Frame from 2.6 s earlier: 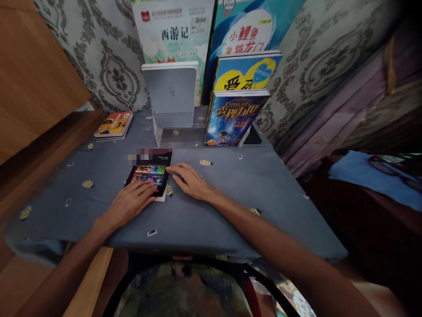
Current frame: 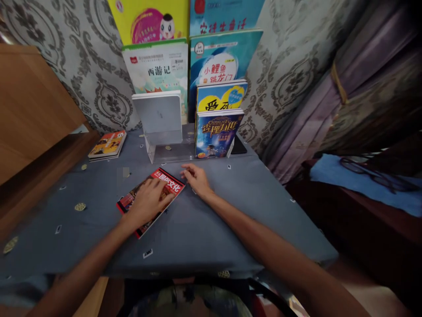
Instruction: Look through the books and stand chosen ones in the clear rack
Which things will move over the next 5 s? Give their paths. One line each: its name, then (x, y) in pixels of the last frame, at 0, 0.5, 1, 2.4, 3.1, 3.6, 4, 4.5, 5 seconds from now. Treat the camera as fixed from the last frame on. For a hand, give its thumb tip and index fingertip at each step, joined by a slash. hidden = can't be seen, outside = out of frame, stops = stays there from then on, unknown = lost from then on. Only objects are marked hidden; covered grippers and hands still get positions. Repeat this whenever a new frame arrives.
red folk culture book with mask cover: (152, 199) (152, 196) (157, 193) (160, 184) (160, 185) (160, 187) (159, 163) (162, 177) (164, 178)
left hand: (171, 194)/(167, 188) (174, 195)/(171, 193) (151, 189)/(146, 187) (173, 209)/(175, 200) (150, 183)/(149, 174) (149, 177)/(152, 174) (139, 166)/(146, 158) (143, 181)/(147, 175) (143, 182)/(147, 179)
right hand: (183, 172)/(179, 167) (184, 171)/(178, 167) (174, 181)/(171, 178) (177, 175)/(171, 172) (168, 198)/(168, 184) (175, 189)/(174, 173) (179, 163)/(176, 155) (182, 181)/(177, 179) (182, 182)/(176, 183)

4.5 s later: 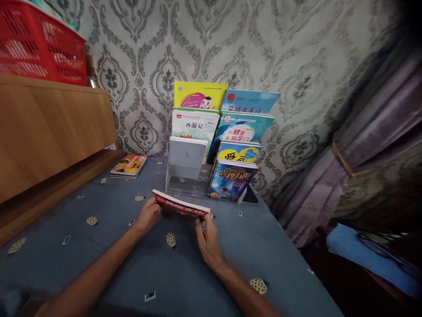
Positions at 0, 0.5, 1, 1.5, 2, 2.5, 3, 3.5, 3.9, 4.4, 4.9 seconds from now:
red folk culture book with mask cover: (180, 209) (182, 210) (180, 195) (189, 147) (188, 151) (186, 152) (190, 151) (186, 155) stops
left hand: (162, 208)/(166, 203) (161, 209)/(165, 207) (164, 199)/(170, 193) (173, 150)/(181, 146) (171, 152)/(175, 148) (171, 153)/(175, 148) (175, 141)/(182, 124) (170, 146)/(176, 133) (175, 140)/(178, 129) (173, 145)/(175, 131) (175, 143)/(177, 132)
right hand: (198, 218)/(193, 214) (198, 219)/(192, 218) (197, 204)/(191, 193) (206, 159)/(203, 151) (201, 160)/(199, 155) (199, 158)/(199, 154) (200, 158)/(201, 154) (202, 160)/(201, 155) (200, 164)/(200, 159) (201, 168)/(201, 165) (200, 169)/(201, 166)

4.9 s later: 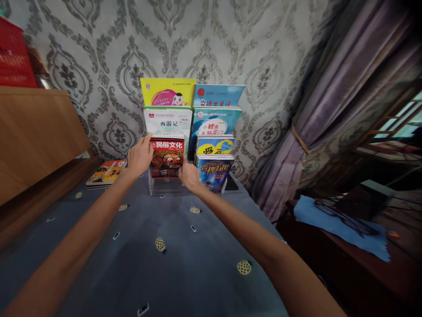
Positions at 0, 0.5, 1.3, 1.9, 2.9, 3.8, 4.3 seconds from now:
orange illustrated storybook: (106, 173) (106, 173) (106, 173) (105, 173) hidden (119, 210) (130, 228)
left hand: (152, 145)/(152, 134) (148, 154)/(141, 137) (147, 154)/(147, 135) (116, 185)/(107, 176) unknown
right hand: (182, 168)/(182, 165) (178, 161)/(180, 150) (179, 162)/(181, 149) (175, 213)/(169, 212) (176, 213)/(170, 213) (175, 216)/(169, 215) (175, 216)/(168, 214)

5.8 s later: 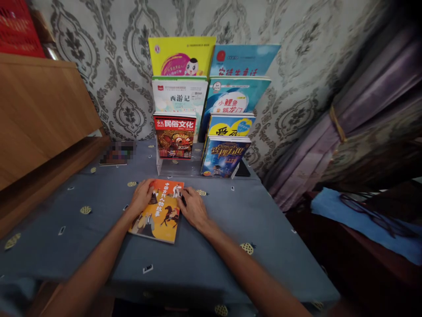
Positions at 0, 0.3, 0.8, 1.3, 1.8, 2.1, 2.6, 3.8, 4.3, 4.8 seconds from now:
orange illustrated storybook: (159, 209) (162, 203) (162, 198) stops
left hand: (151, 186)/(156, 181) (152, 183)/(156, 178) (154, 179)/(158, 176) (176, 183)/(185, 179) (166, 221)/(178, 214) (164, 223)/(175, 218) (157, 221)/(173, 215) (141, 223)/(148, 210) stops
right hand: (179, 198)/(176, 192) (180, 193)/(176, 187) (180, 188)/(177, 182) (184, 189)/(183, 174) (183, 188)/(181, 175) (182, 189)/(180, 178) (178, 194)/(176, 186) (164, 222)/(153, 217) (171, 201)/(167, 195) (174, 183)/(170, 181)

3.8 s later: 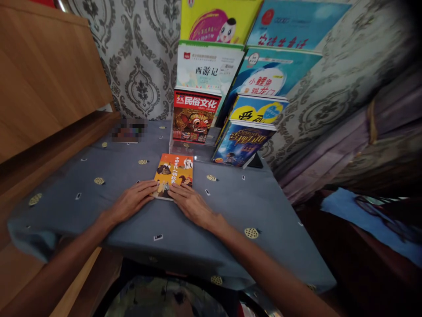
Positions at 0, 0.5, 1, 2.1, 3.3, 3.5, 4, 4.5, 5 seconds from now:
orange illustrated storybook: (173, 176) (173, 177) (173, 178) (165, 172) stops
left hand: (153, 198)/(160, 188) (154, 198)/(160, 189) (154, 198)/(159, 190) (156, 167)/(154, 163) (183, 165)/(191, 162) (185, 171)/(192, 170) (182, 188)/(190, 185) (160, 183)/(166, 179) (140, 169)/(142, 171)
right hand: (175, 200)/(164, 195) (183, 182)/(179, 176) (186, 165)/(182, 163) (186, 184)/(183, 182) (194, 176)/(191, 166) (194, 176)/(193, 165) (194, 176)/(190, 166) (190, 182)/(185, 174) (191, 180)/(184, 175)

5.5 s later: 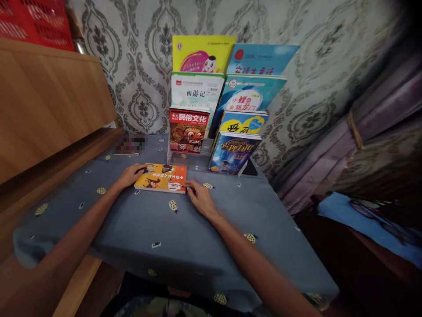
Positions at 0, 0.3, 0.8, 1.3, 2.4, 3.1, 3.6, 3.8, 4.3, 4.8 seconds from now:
left hand: (143, 170)/(148, 167) (138, 183)/(143, 180) (151, 191)/(149, 185) (186, 195)/(188, 179) (185, 192)/(184, 182) (184, 186)/(183, 183) (182, 184)/(183, 182) (183, 185)/(184, 182) (175, 178)/(176, 178) (158, 172)/(153, 172)
right hand: (188, 188)/(181, 183) (187, 188)/(180, 184) (188, 187)/(181, 183) (193, 183)/(189, 177) (192, 186)/(187, 174) (193, 186)/(188, 175) (193, 186)/(189, 174) (195, 184)/(191, 173) (188, 188)/(182, 182) (191, 187)/(186, 182)

